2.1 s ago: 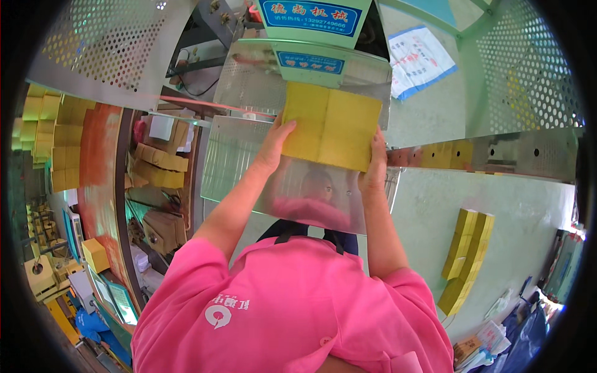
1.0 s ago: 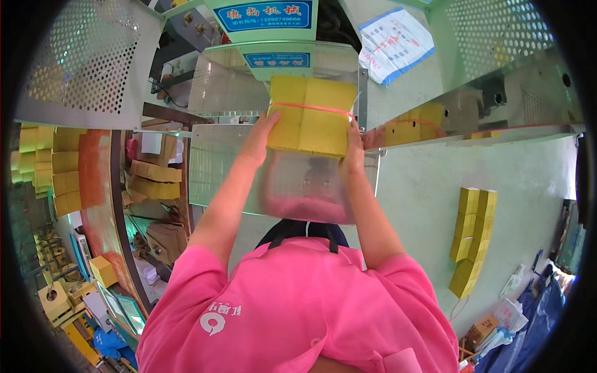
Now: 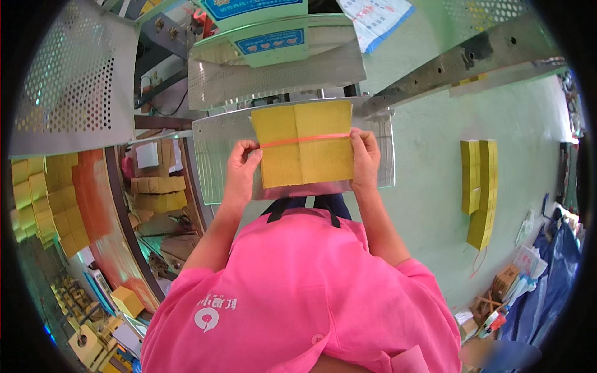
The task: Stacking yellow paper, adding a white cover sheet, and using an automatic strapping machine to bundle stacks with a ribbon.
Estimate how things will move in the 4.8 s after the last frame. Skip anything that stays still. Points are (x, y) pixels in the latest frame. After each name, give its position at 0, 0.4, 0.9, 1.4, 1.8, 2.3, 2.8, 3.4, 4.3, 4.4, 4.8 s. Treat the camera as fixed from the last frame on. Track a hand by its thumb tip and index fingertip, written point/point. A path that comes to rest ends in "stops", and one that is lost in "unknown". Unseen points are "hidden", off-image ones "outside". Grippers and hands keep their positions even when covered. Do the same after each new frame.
yellow paper stack: (304, 144) (294, 142) (384, 225) (456, 271) (481, 264) (491, 254) (475, 229) (468, 222) (481, 222) stops
left hand: (259, 152)/(258, 147) (245, 129)/(255, 130) (349, 172)/(353, 173) (472, 237)/(462, 239) (497, 241)/(487, 246) (498, 234)/(489, 239) (480, 214)/(472, 214) (463, 214)/(458, 213) (472, 227)/(466, 224) (469, 235)/(463, 232) (415, 300)/(415, 300)
right hand: (354, 136)/(352, 137) (337, 125)/(334, 122) (393, 213)/(387, 204) (453, 274)/(449, 265) (477, 275)/(475, 267) (485, 264)/(481, 257) (471, 238)/(467, 234) (460, 233)/(455, 230) (473, 261)/(472, 256) (471, 261)/(469, 256) (479, 248)/(476, 244)

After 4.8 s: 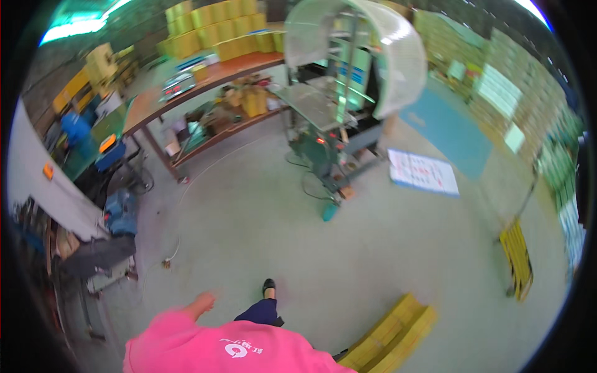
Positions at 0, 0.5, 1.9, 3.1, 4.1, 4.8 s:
left hand: (215, 298)/(215, 301) (183, 248)/(185, 252) (190, 81)/(187, 76) (183, 74)/(185, 77) stops
right hand: (322, 359)/(323, 354) (282, 246)/(280, 247) (225, 104)/(223, 107) (187, 74)/(185, 75) stops

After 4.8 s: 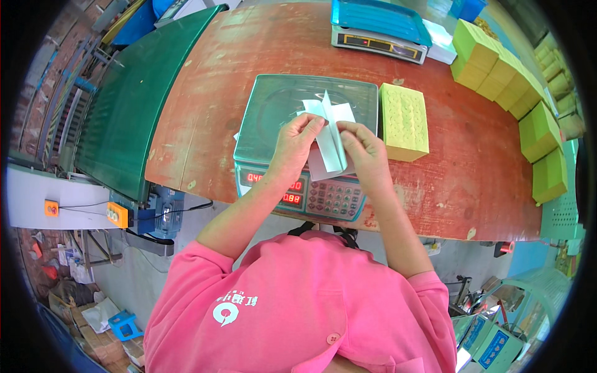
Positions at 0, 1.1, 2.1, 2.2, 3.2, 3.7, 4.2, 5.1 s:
yellow paper stack: (549, 177) (549, 177) (549, 177) (549, 177) (548, 189) (539, 190) (489, 233) (474, 203)
white cover sheet: (323, 140) (512, 197) (557, 166) (557, 166) (555, 176) (550, 182) (526, 236) (467, 156)
white cover sheet: (334, 140) (509, 203) (510, 205) (510, 205) (533, 210) (525, 208) (482, 264) (495, 238)
left hand: (323, 123)/(325, 124) (511, 179)/(513, 180) (556, 156)/(556, 143) (555, 156)/(556, 142) (560, 174)/(559, 166) (554, 184)/(554, 177) (523, 237)/(533, 230) (467, 164)/(467, 164)
right hand: (343, 137)/(338, 126) (512, 215)/(512, 214) (511, 214)/(512, 213) (511, 214)/(513, 213) (538, 212)/(539, 210) (529, 214)/(531, 207) (482, 257)/(481, 259) (488, 248)/(490, 235)

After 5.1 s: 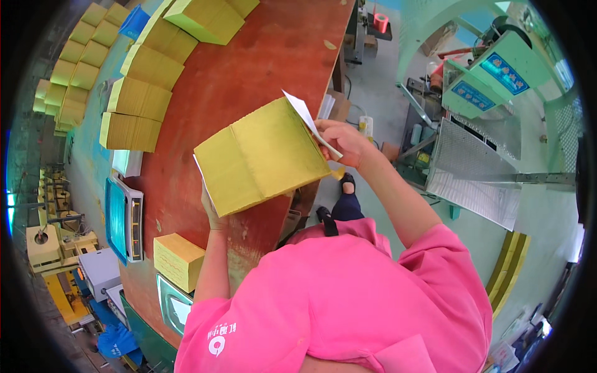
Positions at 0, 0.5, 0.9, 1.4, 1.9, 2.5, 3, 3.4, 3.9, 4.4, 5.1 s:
yellow paper stack: (261, 157) (261, 159) (261, 159) (262, 158) (262, 156) (333, 169) (488, 168) (491, 169) (513, 170) (519, 171) (516, 167)
white cover sheet: (202, 179) (199, 176) (201, 179) (201, 178) (204, 178) (266, 172) (460, 173) hidden hidden hidden hidden
white cover sheet: (311, 124) (314, 138) (315, 138) (314, 133) (312, 131) (398, 152) hidden hidden hidden hidden hidden
left hand: (210, 181)/(215, 171) (200, 181)/(214, 175) (201, 181)/(215, 173) (201, 179)/(215, 171) (199, 165)/(216, 156) (277, 158)/(286, 153) (468, 161)/(465, 150) (487, 162)/(483, 156) (509, 154)/(503, 143) (514, 161)/(508, 145) (502, 151)/(498, 145)
right hand: (321, 140)/(306, 131) (321, 147)/(312, 130) (324, 146)/(318, 120) (320, 145)/(308, 127) (317, 135)/(308, 126) (397, 158)/(388, 144) (512, 189)/(513, 178) (509, 184)/(512, 181) (526, 202)/(527, 199) (526, 166)/(532, 150) (532, 187)/(539, 173)

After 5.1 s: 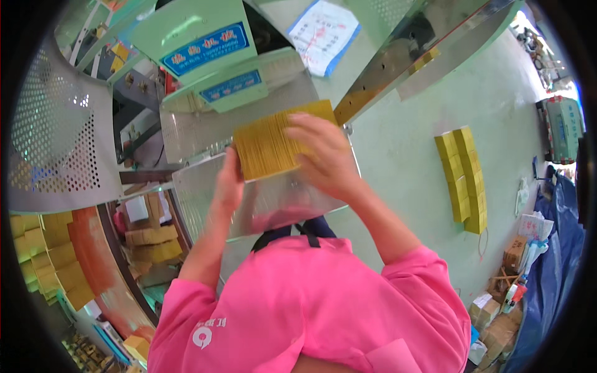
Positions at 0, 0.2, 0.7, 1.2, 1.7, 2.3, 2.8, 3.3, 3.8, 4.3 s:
yellow paper stack: (283, 141) (293, 138) (276, 172) (273, 179) (269, 182) (265, 144) (262, 135) (263, 128) (270, 126) (270, 122)
left hand: (236, 150)/(243, 137) (239, 154)/(243, 141) (230, 170)/(238, 167) (217, 184)/(230, 183) (219, 188)/(230, 178) (219, 147)/(228, 138) (223, 141)/(223, 128) (224, 136)/(225, 125) (233, 133)/(234, 125) (235, 143)/(240, 133)
right hand: (308, 156)/(302, 130) (360, 162)/(361, 143) (325, 157)/(329, 150) (325, 155)/(315, 155) (320, 156)/(311, 142) (312, 126)/(307, 112) (312, 117)/(305, 107) (309, 109)/(301, 101) (313, 115)/(303, 105) (299, 115)/(297, 116)

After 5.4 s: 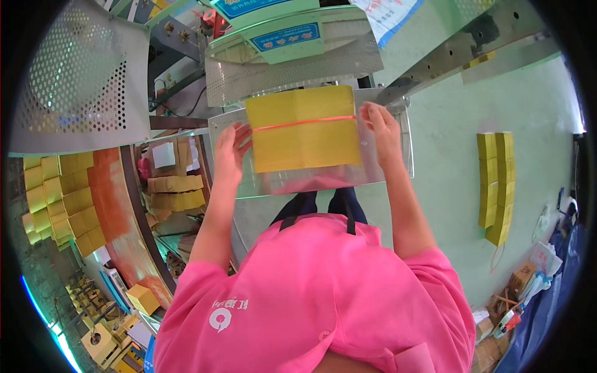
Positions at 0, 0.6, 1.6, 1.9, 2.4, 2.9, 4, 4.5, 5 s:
yellow paper stack: (304, 128) (353, 195) (494, 282) (504, 284) (501, 266) (491, 236) (495, 238) (495, 238) hidden
left hand: (233, 127)/(245, 125) (318, 159)/(326, 162) (499, 255)/(494, 257) (512, 262)/(508, 264) (505, 249)/(497, 251) (487, 222)/(481, 222) (484, 222)/(482, 216) (454, 284)/(451, 283) (429, 317)/(427, 316)
right hand: (369, 112)/(363, 109) (397, 206)/(395, 195) (484, 295)/(483, 288) (491, 293)/(488, 287) (487, 272)/(485, 268) (481, 244)/(478, 241) (484, 257)/(481, 254) (480, 275)/(478, 271) (459, 255)/(456, 251)

